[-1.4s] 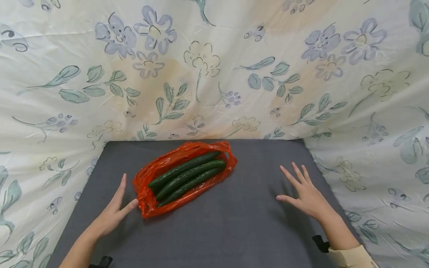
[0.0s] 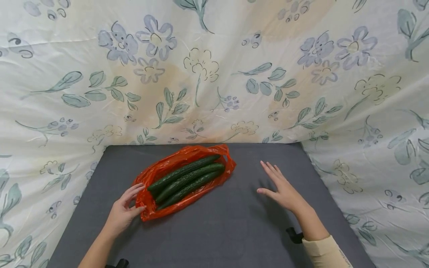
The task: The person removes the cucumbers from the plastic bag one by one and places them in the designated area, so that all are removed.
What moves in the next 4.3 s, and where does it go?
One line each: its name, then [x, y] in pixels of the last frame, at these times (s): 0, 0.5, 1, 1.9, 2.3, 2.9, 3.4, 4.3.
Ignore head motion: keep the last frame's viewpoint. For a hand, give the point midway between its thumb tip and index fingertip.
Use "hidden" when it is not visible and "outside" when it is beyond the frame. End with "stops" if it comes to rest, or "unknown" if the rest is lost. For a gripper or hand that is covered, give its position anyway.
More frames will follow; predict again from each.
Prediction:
right hand: [261, 177] [253, 177] [244, 178] [230, 173] [224, 171] [214, 169] [206, 166] [193, 163]

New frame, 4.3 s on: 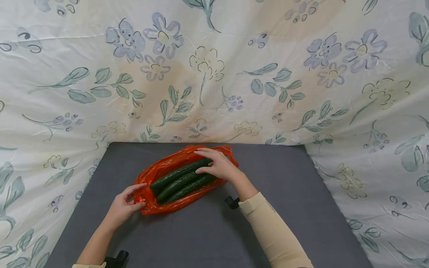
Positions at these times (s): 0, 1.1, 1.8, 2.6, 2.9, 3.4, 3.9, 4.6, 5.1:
slim dark green cucumber: [186, 169] [186, 169] [186, 169] [186, 166] [189, 164] [200, 158] [217, 154] [233, 148] [243, 144]
right hand: [196, 162] [185, 169] [186, 169] [187, 167] [190, 164] [200, 158] [217, 155] [232, 148] [243, 144]

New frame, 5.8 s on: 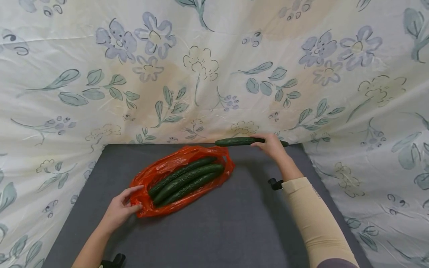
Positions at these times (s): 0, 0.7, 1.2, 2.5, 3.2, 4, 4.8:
slim dark green cucumber: [252, 140] [261, 141] [265, 145] [264, 158] stops
right hand: [252, 141] [262, 141] [265, 145] [264, 157] [261, 147] [248, 145] [227, 146]

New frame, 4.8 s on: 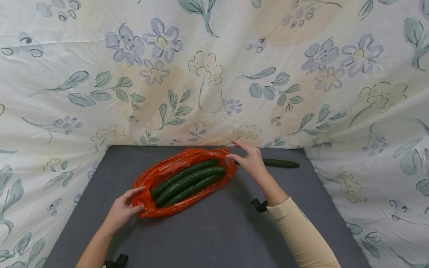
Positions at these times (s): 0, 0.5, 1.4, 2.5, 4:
right hand: [230, 149] [209, 156] [193, 167] [191, 178] [191, 176]

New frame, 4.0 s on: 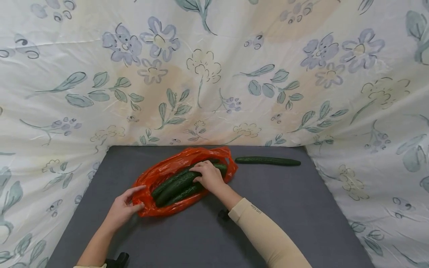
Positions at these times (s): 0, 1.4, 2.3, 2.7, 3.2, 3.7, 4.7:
curved dark green cucumber: [190, 177] [192, 166] [209, 157] [221, 155] [234, 152] [247, 152] [271, 154]
right hand: [191, 176] [196, 164] [213, 154] [224, 153] [235, 152] [249, 152] [273, 154]

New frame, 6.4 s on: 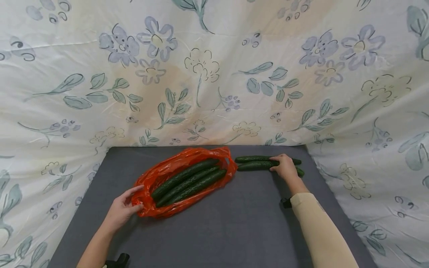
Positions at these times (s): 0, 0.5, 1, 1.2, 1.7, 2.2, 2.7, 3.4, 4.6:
right hand: [272, 164] [268, 157] [259, 150] [256, 149] [243, 151] [225, 155] [207, 162] [192, 170] [186, 172]

